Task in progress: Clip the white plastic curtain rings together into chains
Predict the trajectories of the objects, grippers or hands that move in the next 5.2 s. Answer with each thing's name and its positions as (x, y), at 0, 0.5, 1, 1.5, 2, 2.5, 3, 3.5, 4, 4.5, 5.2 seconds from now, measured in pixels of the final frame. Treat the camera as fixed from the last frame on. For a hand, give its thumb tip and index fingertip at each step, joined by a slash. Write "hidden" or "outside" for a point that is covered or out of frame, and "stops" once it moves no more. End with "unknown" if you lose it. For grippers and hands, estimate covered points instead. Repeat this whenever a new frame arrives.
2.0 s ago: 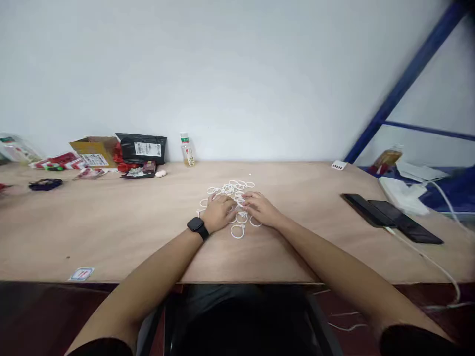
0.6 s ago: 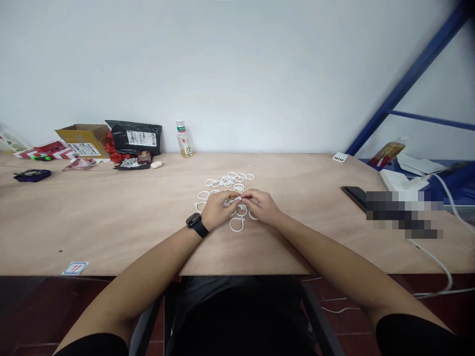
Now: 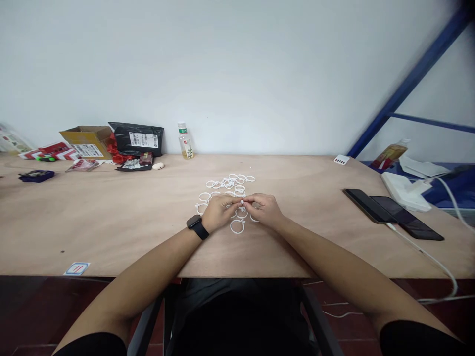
white plastic curtain ring: (242, 202) (247, 208) (241, 201) (217, 197) (197, 194) (178, 192) stops
white plastic curtain ring: (255, 217) (255, 217) (255, 217) (255, 217) (255, 209) (243, 203) (230, 195) (204, 197) (184, 199) stops
left hand: (242, 203)/(247, 201) (246, 210)/(251, 206) (237, 202)/(240, 200) (189, 183)/(190, 181) (184, 189)/(183, 185) (240, 206)/(243, 201) (229, 197)/(232, 193) (193, 194)/(190, 194) (240, 208)/(241, 200) (243, 207)/(241, 205) (223, 190)/(219, 189)
right hand: (245, 202)/(240, 202) (247, 206)/(238, 201) (246, 205)/(243, 200) (248, 207)/(242, 203) (258, 204)/(251, 199) (246, 204)/(243, 201) (243, 206)/(240, 194) (247, 207)/(242, 208) (252, 198)/(247, 199) (243, 200)/(240, 198) (238, 202)/(233, 197)

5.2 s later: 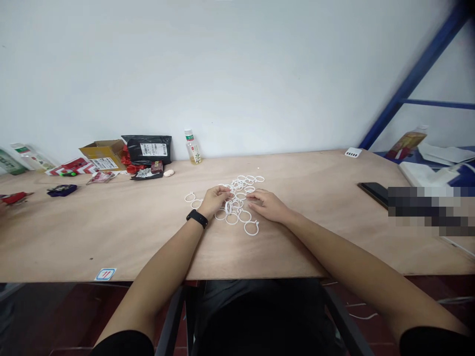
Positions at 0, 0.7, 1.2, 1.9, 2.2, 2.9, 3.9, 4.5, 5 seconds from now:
pile of white curtain rings: (240, 195) (244, 193) (247, 190) (244, 192) (247, 192) (246, 192) (244, 183) stops
white plastic curtain ring: (251, 227) (253, 228) (251, 205) hidden hidden hidden hidden hidden hidden
white plastic curtain ring: hidden hidden hidden hidden hidden (258, 196) (250, 202) (251, 204) (248, 198)
left hand: (234, 192)/(229, 191) (254, 223)/(247, 188) (250, 204)/(241, 185) (237, 202)/(220, 184) (250, 207)/(233, 182) (255, 214)/(241, 188) (249, 201)/(249, 198) (251, 202)/(250, 204) (248, 200)/(248, 200)
right hand: (250, 203)/(244, 198) (254, 192)/(253, 190) (259, 184)/(264, 179) (260, 184)/(264, 180) (258, 185)/(262, 181) (257, 189)/(262, 190) (250, 202)/(246, 198) (251, 201)/(253, 202) (250, 200)/(250, 196)

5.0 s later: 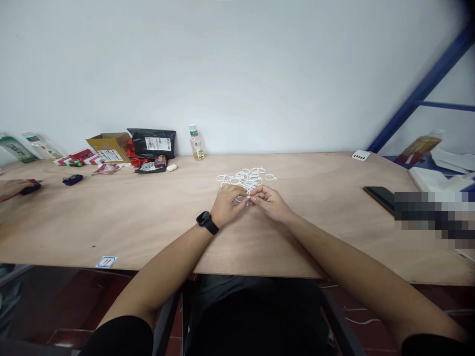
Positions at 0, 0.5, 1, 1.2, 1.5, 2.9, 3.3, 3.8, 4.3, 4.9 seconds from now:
white plastic curtain ring: hidden hidden (254, 198) (255, 194) (249, 195) (254, 200) (248, 202) (235, 206) hidden hidden
left hand: (249, 199)/(248, 198) (243, 204)/(244, 205) (236, 208)/(235, 211) (237, 204)/(238, 201) (248, 199)/(248, 188) (251, 204)/(253, 206) (255, 209)/(253, 194) (237, 213)/(239, 206) (242, 207)/(231, 207) (247, 199)/(252, 194)
right hand: (251, 199)/(251, 195) (257, 198)/(252, 192) (260, 199)/(252, 195) (256, 198)/(252, 191) (250, 202)/(248, 201) (253, 203)/(254, 207) (251, 207)/(248, 207) (260, 201)/(256, 196) (259, 196)/(251, 187) (253, 203)/(247, 192)

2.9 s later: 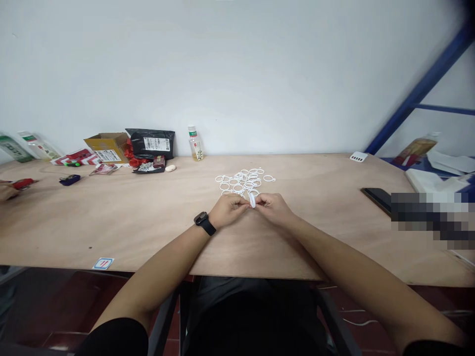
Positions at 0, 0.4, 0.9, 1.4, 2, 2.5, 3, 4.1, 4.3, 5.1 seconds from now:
white plastic curtain ring: (252, 201) (246, 203) (233, 207) hidden hidden hidden hidden hidden hidden hidden
white plastic curtain ring: hidden hidden (257, 198) (251, 194) (247, 202) (249, 205) (247, 203) (242, 212) (240, 214) (231, 221)
left hand: (249, 205)/(251, 207) (253, 210)/(251, 195) (235, 214)/(237, 207) (240, 208)/(229, 208) (245, 200)/(250, 195) (249, 201)/(249, 201) (247, 200)/(250, 202) (246, 212)/(245, 210) (243, 208)/(238, 206) (247, 201)/(245, 198)
right hand: (251, 204)/(252, 208) (249, 208)/(246, 208) (258, 202)/(254, 197) (257, 196)/(249, 188) (251, 204)/(245, 193) (251, 201)/(248, 196) (250, 200)/(250, 200) (258, 201)/(255, 201) (257, 199)/(256, 201) (249, 203)/(249, 194)

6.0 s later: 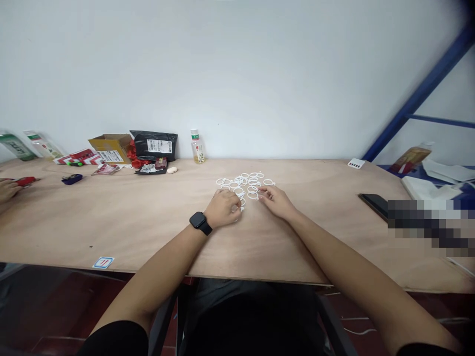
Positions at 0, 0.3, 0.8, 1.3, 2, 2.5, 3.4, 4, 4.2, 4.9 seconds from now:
white plastic curtain ring: (268, 182) (267, 182) (258, 191) (244, 205) (247, 204) (246, 207) (247, 219) stops
white plastic curtain ring: hidden hidden hidden hidden hidden hidden (253, 195) (246, 195) (245, 199) (245, 202)
left hand: (240, 209)/(239, 209) (249, 222)/(249, 217) (246, 208)/(246, 200) (245, 202)/(246, 202) (247, 204)/(244, 203) (247, 205)/(245, 205) (247, 212)/(247, 209) (246, 203)/(244, 200) (246, 202)/(245, 201) (245, 203)/(244, 205)
right hand: (260, 196)/(257, 189) (272, 189)/(270, 180) (264, 192)/(262, 185) (247, 202)/(246, 195) (248, 202)/(244, 197) (247, 202)/(245, 204) (258, 199)/(252, 198) (250, 198)/(246, 191) (247, 201)/(243, 199) (248, 201)/(243, 202)

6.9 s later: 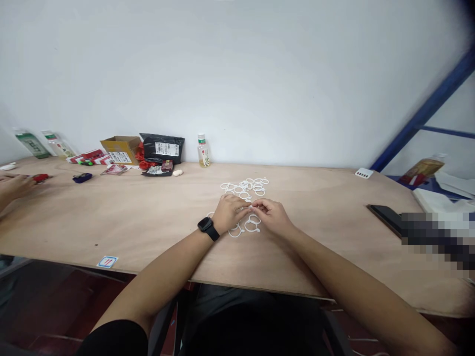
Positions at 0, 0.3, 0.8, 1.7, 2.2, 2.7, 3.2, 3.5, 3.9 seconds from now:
white plastic curtain ring: (250, 206) (249, 207) (245, 220) (244, 226) stops
left hand: (253, 209)/(253, 207) (252, 209)/(250, 209) (254, 222)/(253, 219) (250, 204)/(248, 205) (241, 200)/(240, 200) (240, 207)/(238, 203) (244, 209)/(242, 211) (244, 207)/(246, 207) (248, 207)/(249, 206)
right hand: (252, 207)/(250, 207) (252, 207)/(250, 208) (256, 205)/(250, 201) (251, 204)/(247, 204) (264, 197)/(260, 198) (254, 207)/(250, 207) (250, 213)/(246, 210) (250, 211)/(242, 209) (251, 206)/(248, 203)

